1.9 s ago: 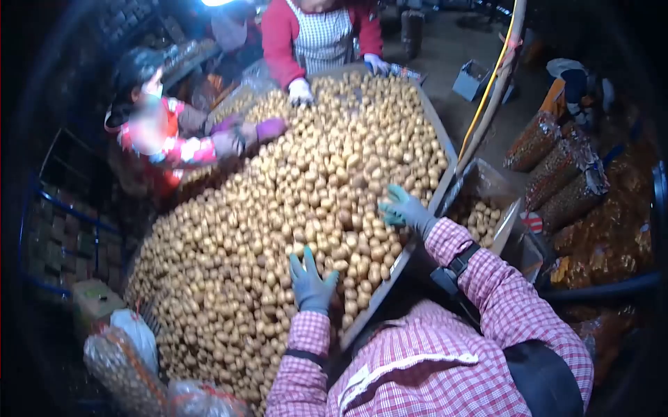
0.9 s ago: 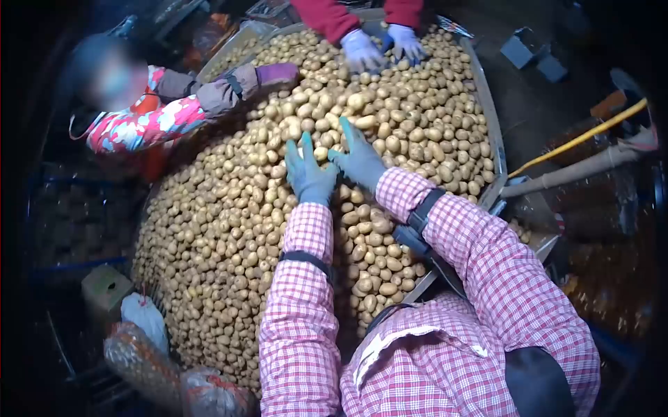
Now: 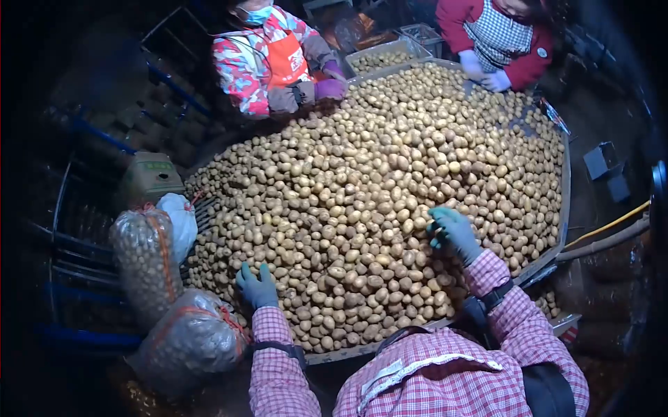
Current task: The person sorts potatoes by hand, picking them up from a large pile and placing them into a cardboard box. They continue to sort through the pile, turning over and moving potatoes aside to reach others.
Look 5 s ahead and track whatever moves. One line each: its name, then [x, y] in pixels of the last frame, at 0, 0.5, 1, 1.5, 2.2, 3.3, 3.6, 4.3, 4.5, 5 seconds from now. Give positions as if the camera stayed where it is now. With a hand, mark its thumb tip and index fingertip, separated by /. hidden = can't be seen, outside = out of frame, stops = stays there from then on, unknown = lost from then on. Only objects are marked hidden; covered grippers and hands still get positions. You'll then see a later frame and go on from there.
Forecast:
oval tan potato: hidden hidden hidden hidden hidden [364, 260] [381, 265] [395, 261] [397, 262] [457, 294]
round brown potato: hidden hidden hidden hidden hidden hidden [290, 211] [321, 209] [350, 226] [444, 282]
left hand: [263, 267]/[243, 264] [277, 239]/[259, 234] [335, 172]/[322, 168] [416, 154]/[400, 141] [368, 195]/[345, 185] [343, 255]/[340, 243] [307, 216]/[296, 213] [324, 208]/[323, 205] [386, 258]/[386, 239] [342, 184]/[334, 181]
right hand: [437, 214]/[430, 213] [341, 261]/[337, 249] [350, 243]/[342, 232] [408, 189]/[411, 195] [424, 212]/[415, 216] [363, 249]/[353, 259] [373, 251]/[363, 254] [388, 245]/[381, 250] [386, 245]/[373, 240] [447, 280]/[437, 277]

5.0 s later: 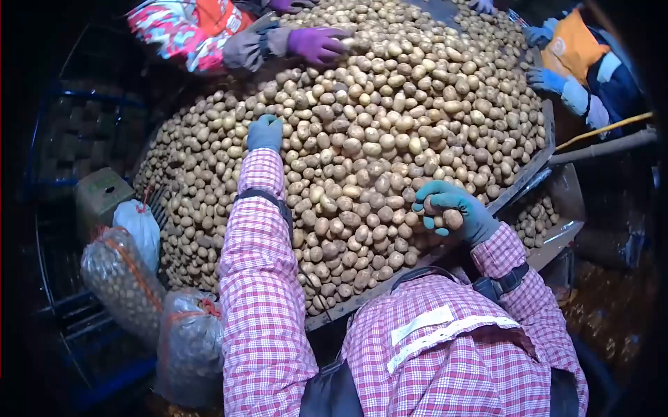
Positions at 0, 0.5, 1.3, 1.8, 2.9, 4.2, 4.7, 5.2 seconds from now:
oval tan potato: [452, 219] [435, 212] [555, 312] hidden hidden hidden hidden hidden
round brown potato: [432, 206] [415, 201] [561, 301] hidden hidden hidden hidden hidden
small tan potato: hidden [404, 176] [567, 293] hidden hidden hidden hidden hidden
left hand: [282, 120]/[273, 120] [399, 175]/[399, 162] [477, 226]/[482, 209] [408, 202]/[412, 188] [296, 231]/[283, 220] stops
right hand: [436, 204]/[423, 201] [417, 176]/[396, 189] [573, 297]/[564, 287] [575, 285]/[569, 279] [406, 67]/[396, 55] [400, 68]/[393, 63] [321, 131]/[313, 115] [375, 124]/[370, 120]

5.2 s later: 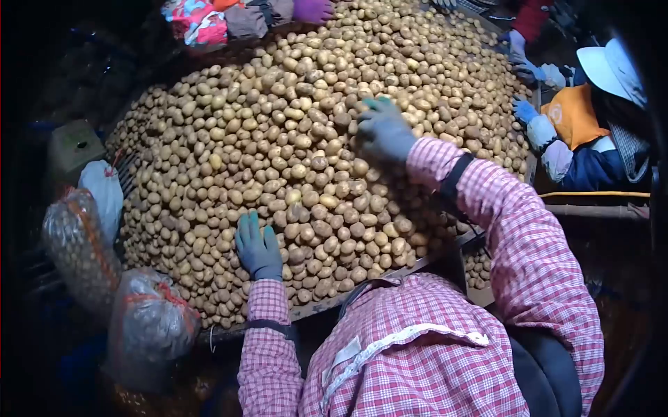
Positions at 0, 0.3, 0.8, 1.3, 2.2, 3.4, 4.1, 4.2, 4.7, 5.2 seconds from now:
left hand: [267, 229]/[253, 213] [268, 228]/[254, 213] [267, 228]/[252, 212] [266, 227]/[251, 212] [344, 128]/[324, 118] [247, 222]/[225, 212] [213, 218]/[191, 215] [234, 198]/[209, 197] [222, 248]/[211, 240] [242, 255]/[233, 245]
right hand: [368, 140]/[364, 135] [421, 120]/[419, 112] [273, 142]/[264, 124] [378, 108]/[372, 91] [365, 221]/[347, 197] [365, 178]/[356, 181] [360, 168]/[355, 179] stops

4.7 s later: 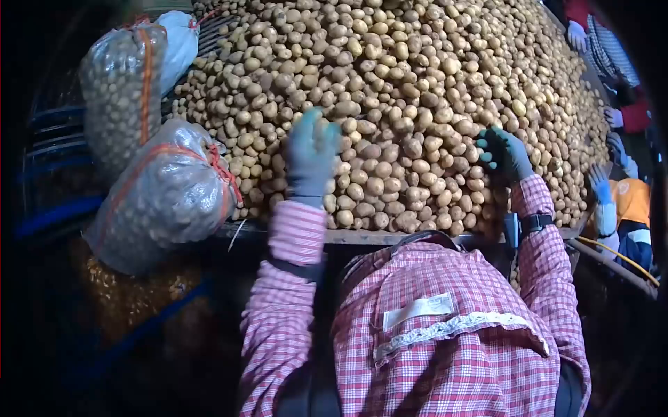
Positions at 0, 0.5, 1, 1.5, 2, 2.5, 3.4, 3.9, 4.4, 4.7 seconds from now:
small yellowish potato: hidden [328, 147] [376, 158] [397, 187] [390, 186] [416, 186] hidden hidden hidden hidden
reddish tan potato: hidden hidden hidden hidden hidden hidden hidden [379, 151] [448, 204] [443, 199]
left hand: [335, 126]/[322, 114] [335, 150]/[328, 136] [369, 149]/[380, 147] [396, 177]/[402, 178] [403, 176]/[399, 181] [404, 177]/[404, 177] [372, 108]/[362, 88] [380, 161]/[375, 140] [414, 145]/[400, 119] [384, 117]/[372, 100]
right hand: [494, 127]/[483, 134] [494, 128]/[483, 134] [477, 149]/[462, 145] [405, 186]/[395, 183] [396, 200]/[394, 185] [412, 192]/[400, 183] [504, 112]/[491, 115] [455, 151]/[437, 158] [447, 167]/[423, 175] [452, 168]/[427, 177]

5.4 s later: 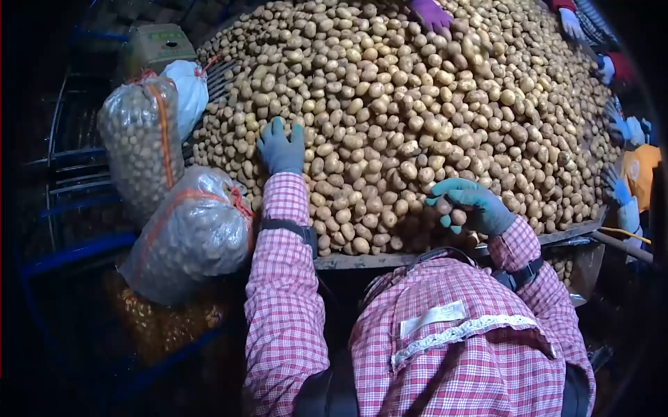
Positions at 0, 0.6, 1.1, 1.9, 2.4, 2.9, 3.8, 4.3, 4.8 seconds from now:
reddish tan potato: [458, 217] [490, 191] [498, 183] [531, 189] [538, 182] [580, 243] hidden hidden hidden
dark brown potato: [444, 206] [479, 182] [482, 175] [517, 177] [524, 171] [576, 230] hidden hidden hidden
round tan potato: hidden hidden hidden [468, 60] [533, 150] [584, 217] hidden hidden hidden
left hand: [300, 125]/[279, 116] [327, 80]/[321, 74] [384, 86]/[377, 91] [473, 60]/[465, 55] [537, 159]/[536, 138] [525, 151]/[522, 139] [500, 165]/[502, 157] [457, 133]/[448, 96] [518, 132]/[504, 81]
right hand: [454, 192]/[435, 192] [488, 167]/[470, 165] [499, 152]/[476, 158] [536, 154]/[515, 166] [543, 151]/[523, 151] [590, 217]/[578, 209] [560, 345]/[559, 340] [545, 191]/[539, 175] [535, 163]/[531, 141]

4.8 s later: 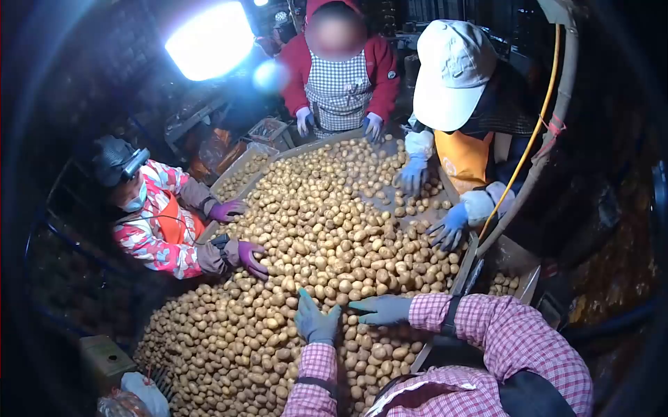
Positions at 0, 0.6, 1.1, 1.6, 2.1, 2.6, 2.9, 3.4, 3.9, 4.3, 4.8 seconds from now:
left hand: [338, 308]/[299, 290] [337, 270]/[301, 249] [331, 278]/[310, 263] [276, 335]/[258, 335] [276, 374]/[258, 371] [278, 355]/[261, 355] [304, 302]/[289, 302] [287, 342]/[266, 335] [280, 303]/[260, 303] [314, 375]/[290, 369] [326, 394]/[290, 395]
right hand: [359, 321]/[350, 304] [351, 279]/[343, 273] [355, 233]/[356, 230] [377, 266]/[371, 270] [343, 379]/[337, 379] [328, 393]/[313, 381] [333, 346]/[319, 333] [360, 266]/[354, 269] [376, 314]/[372, 317] [363, 342]/[360, 346] [365, 346]/[361, 350]

